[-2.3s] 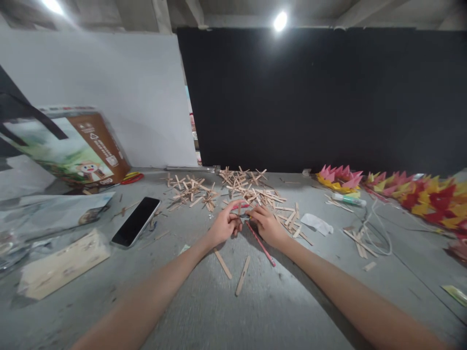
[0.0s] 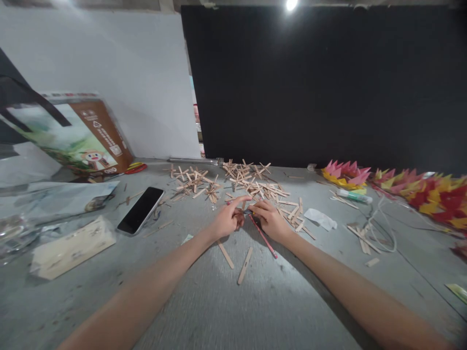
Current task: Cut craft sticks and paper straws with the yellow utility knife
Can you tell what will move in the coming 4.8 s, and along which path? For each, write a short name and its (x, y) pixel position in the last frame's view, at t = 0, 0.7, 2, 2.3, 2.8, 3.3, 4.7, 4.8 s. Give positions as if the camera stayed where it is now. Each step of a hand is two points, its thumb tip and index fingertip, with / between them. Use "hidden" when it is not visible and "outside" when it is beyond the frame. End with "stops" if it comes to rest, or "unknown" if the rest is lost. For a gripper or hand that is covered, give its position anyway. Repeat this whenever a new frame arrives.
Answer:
left hand: (241, 219)/(250, 200) (241, 220)/(252, 201) (242, 216)/(247, 197) (242, 215)/(247, 196) stops

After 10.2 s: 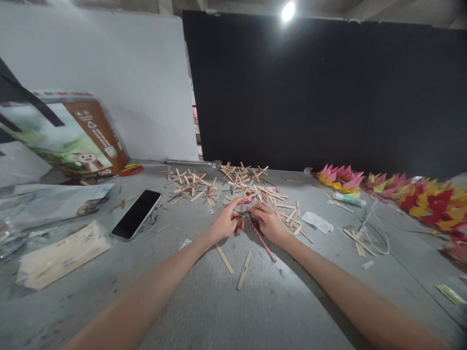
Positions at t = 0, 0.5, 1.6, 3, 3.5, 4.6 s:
left hand: (244, 220)/(248, 200) (243, 220)/(246, 200) (242, 222)/(248, 200) (246, 217)/(245, 200) (245, 218)/(248, 206) (245, 209)/(240, 211)

